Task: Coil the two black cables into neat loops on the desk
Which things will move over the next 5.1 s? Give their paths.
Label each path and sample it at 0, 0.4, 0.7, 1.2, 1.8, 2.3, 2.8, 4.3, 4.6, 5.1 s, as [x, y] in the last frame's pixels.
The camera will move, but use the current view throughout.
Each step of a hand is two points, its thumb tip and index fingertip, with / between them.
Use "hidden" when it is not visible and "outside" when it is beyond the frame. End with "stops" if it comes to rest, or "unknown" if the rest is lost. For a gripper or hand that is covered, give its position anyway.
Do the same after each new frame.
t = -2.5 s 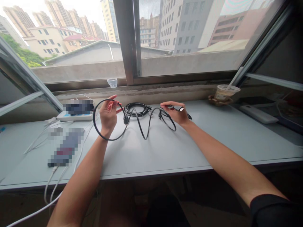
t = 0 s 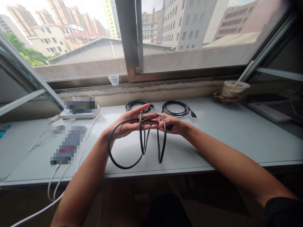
black HDMI cable: [140, 139] [146, 110] [146, 115] [152, 132] [144, 120] [146, 122] [150, 123] [149, 120] [151, 124] [179, 105]
left hand: [144, 127]/[151, 105] [130, 112]/[134, 107] [134, 111]/[135, 110] [149, 116]/[148, 118] [136, 110]/[139, 107] [138, 110]/[143, 105] [143, 108]/[146, 104] [141, 110]/[143, 110] [143, 115]/[144, 117] [130, 105]/[131, 106]
right hand: [158, 126]/[164, 127] [171, 107]/[173, 108] [163, 114]/[158, 100] [150, 113]/[148, 113] [152, 110]/[152, 109] [153, 112]/[147, 107] [154, 106]/[148, 106] [153, 107]/[151, 105] [151, 110]/[149, 109] [184, 95]/[182, 97]

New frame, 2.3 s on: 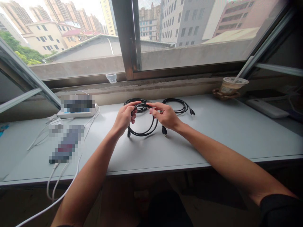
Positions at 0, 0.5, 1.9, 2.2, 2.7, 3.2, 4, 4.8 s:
black HDMI cable: [143, 120] [148, 121] [147, 118] [150, 122] [178, 103] [169, 107] stops
black HDMI cable: [136, 103] [136, 103] [136, 103] [136, 103] [136, 103] [137, 103] [149, 117] [138, 112]
left hand: [136, 108]/[141, 103] [141, 105]/[144, 102] [139, 109]/[141, 108] [141, 113]/[142, 115] [128, 103]/[130, 104] [129, 102]/[128, 100] [148, 110]/[150, 104] [116, 95]/[117, 95]
right hand: [151, 110]/[146, 105] [152, 104]/[146, 104] [151, 105]/[149, 103] [150, 108]/[147, 107] [183, 92]/[181, 95] [179, 92]/[178, 89] [152, 105]/[147, 104] [171, 100]/[162, 95]

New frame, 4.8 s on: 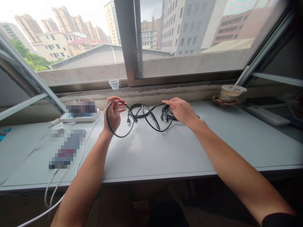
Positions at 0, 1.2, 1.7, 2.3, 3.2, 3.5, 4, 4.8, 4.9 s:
black HDMI cable: [140, 119] [139, 118] [139, 120] [141, 125] [147, 133] [147, 111] [148, 120] [149, 128] [148, 131]
left hand: [119, 101]/[120, 101] [113, 99]/[114, 98] [115, 99]/[115, 99] [130, 103]/[129, 107] [147, 121]/[148, 123] [127, 108]/[129, 111] [140, 120]/[138, 116] unknown
right hand: [172, 106]/[163, 102] [170, 104]/[169, 103] [168, 107]/[167, 106] [161, 116]/[153, 117] [155, 125]/[160, 129] [165, 107]/[166, 111] [154, 108]/[153, 101] [151, 111]/[148, 113] [151, 112]/[149, 115]

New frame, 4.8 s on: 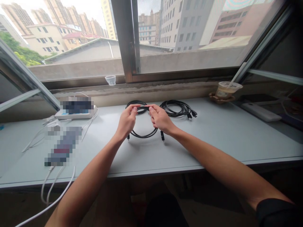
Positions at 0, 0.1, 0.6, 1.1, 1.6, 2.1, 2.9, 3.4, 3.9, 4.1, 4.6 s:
black HDMI cable: [144, 122] [143, 126] [145, 129] [165, 106] [175, 106] [179, 108] stops
black HDMI cable: [137, 106] [137, 106] [137, 106] [137, 106] [137, 106] [141, 108] [141, 120] [140, 117] [136, 117] [132, 115] [133, 119]
right hand: [148, 107]/[145, 109] [148, 109]/[146, 112] [148, 115]/[146, 115] [165, 97]/[167, 100] [176, 107]/[173, 99] [172, 100]/[169, 94] [150, 111]/[140, 107] [158, 105]/[152, 103] [172, 110]/[163, 103] [177, 108]/[170, 101] [163, 101]/[164, 102]

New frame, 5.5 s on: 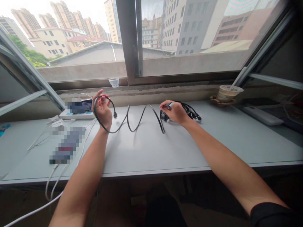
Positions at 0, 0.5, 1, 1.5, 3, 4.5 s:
black HDMI cable: [133, 119] [134, 118] [137, 122] [144, 126] [152, 128] [145, 121]
left hand: [103, 95]/[103, 91] [108, 95]/[106, 90] [124, 98]/[123, 99] [145, 119]/[143, 109] [148, 114]/[147, 120] [140, 108]/[141, 104]
right hand: [162, 108]/[161, 109] [160, 109]/[161, 107] [154, 116]/[150, 120] [148, 123]/[146, 124] [150, 109]/[153, 113] [153, 107]/[152, 108]

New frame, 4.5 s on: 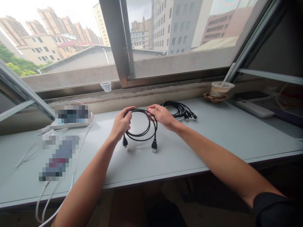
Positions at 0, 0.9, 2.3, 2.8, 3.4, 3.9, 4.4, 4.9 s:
black HDMI cable: [175, 109] [175, 109] [175, 109] [175, 109] [170, 110] [162, 106] [138, 126] [139, 126]
black HDMI cable: [141, 125] [140, 126] [142, 126] [140, 129] [134, 114] [122, 114] stops
left hand: [134, 112]/[135, 108] [136, 116]/[133, 108] [132, 119]/[132, 122] [131, 123]/[135, 121] [128, 110]/[128, 106] [141, 111]/[143, 106] [143, 116]/[142, 113] [137, 110]/[140, 110]
right hand: [147, 110]/[147, 111] [144, 109]/[142, 111] [144, 111]/[144, 113] [143, 116]/[139, 114] [176, 102]/[173, 98] [168, 95]/[163, 91] [144, 113]/[144, 110] [148, 111]/[150, 109]

